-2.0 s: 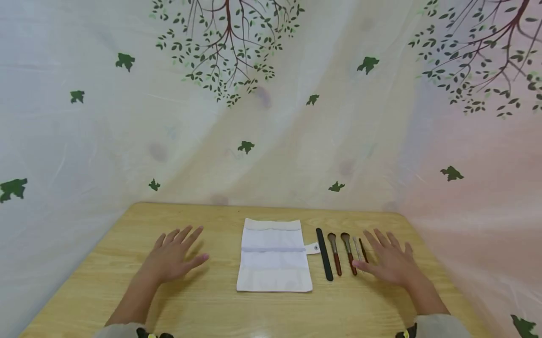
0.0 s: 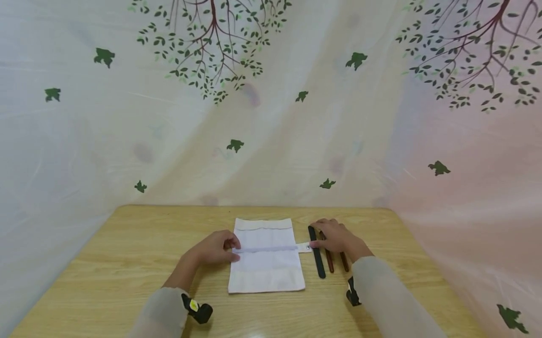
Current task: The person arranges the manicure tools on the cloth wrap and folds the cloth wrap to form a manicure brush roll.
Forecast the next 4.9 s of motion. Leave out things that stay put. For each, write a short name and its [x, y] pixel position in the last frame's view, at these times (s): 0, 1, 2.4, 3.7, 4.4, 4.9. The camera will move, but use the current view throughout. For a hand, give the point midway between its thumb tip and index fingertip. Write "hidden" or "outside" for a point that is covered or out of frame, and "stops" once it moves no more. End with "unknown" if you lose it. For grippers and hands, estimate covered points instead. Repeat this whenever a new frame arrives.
black nail file: [317, 252] [317, 252] [315, 251] [315, 247] [310, 238] [294, 227]
right hand: [311, 234] [310, 233] [307, 234] [302, 231] [301, 215] [291, 201]

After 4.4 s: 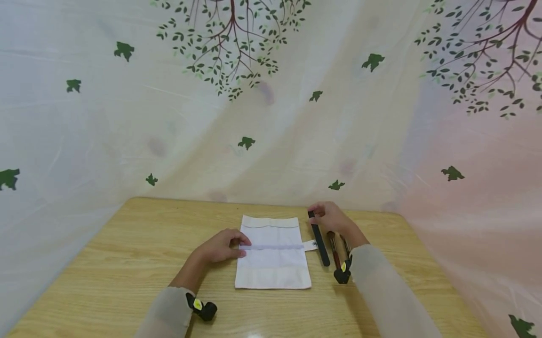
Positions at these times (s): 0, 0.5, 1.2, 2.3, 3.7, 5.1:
black nail file: [318, 238] [303, 226] [276, 219] [260, 213] [254, 223] [248, 237]
right hand: [310, 215] [301, 200] [281, 193] [271, 190] [263, 201] [254, 213]

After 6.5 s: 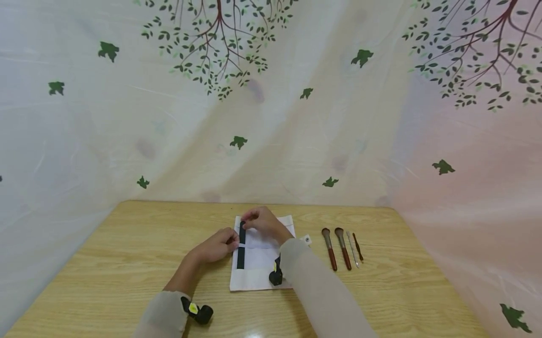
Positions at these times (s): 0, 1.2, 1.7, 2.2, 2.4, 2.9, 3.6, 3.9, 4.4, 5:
left hand: [238, 243] [240, 245] [241, 243] [248, 242] [252, 244] stops
right hand: [243, 224] [243, 230] [249, 222] [262, 219] [271, 218] [295, 219] [322, 229] [324, 236] [320, 242] [316, 239]

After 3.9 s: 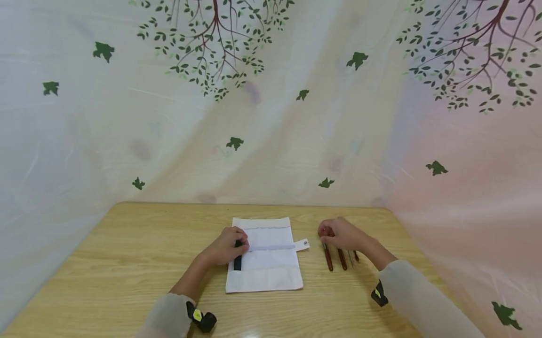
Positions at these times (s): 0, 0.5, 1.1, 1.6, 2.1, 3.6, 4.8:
smaller red-handled brush: [326, 250] [322, 249] [319, 250] [317, 248] [315, 236] [262, 222] [253, 230]
right hand: [320, 236] [316, 242] [312, 239] [312, 239] [311, 227] [261, 213] [253, 219]

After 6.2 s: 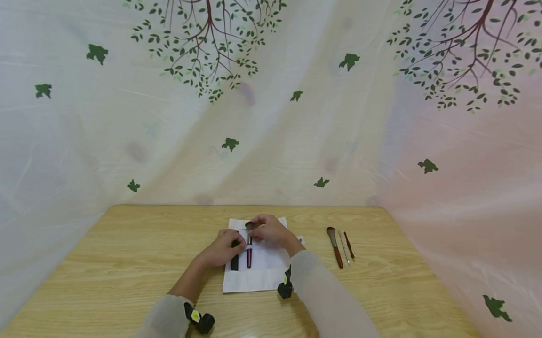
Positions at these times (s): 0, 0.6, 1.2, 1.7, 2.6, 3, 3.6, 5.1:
smaller red-handled brush: [250, 244] [249, 252] [250, 254] [250, 262] stops
left hand: [245, 246] [245, 246] [245, 246] [245, 247] [258, 245] stops
right hand: [250, 230] [252, 235] [253, 240] [257, 236] [279, 228] [292, 229] [318, 231] [321, 239]

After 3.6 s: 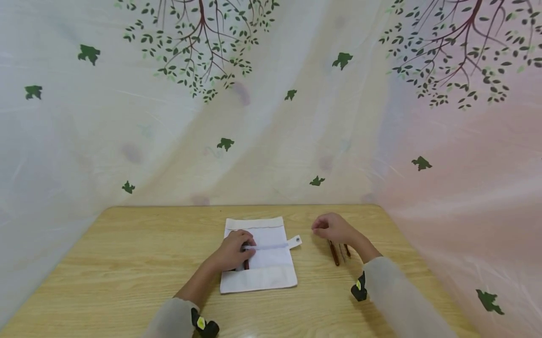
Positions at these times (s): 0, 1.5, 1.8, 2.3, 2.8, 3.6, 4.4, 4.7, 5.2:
larger red-handled brush: [333, 250] [323, 246] [319, 247] [313, 238] [297, 223] [267, 219] [257, 223] [257, 224] [255, 227]
right hand: [314, 230] [317, 237] [313, 238] [309, 229] [294, 215] [266, 210] [258, 212] [257, 214] [258, 216]

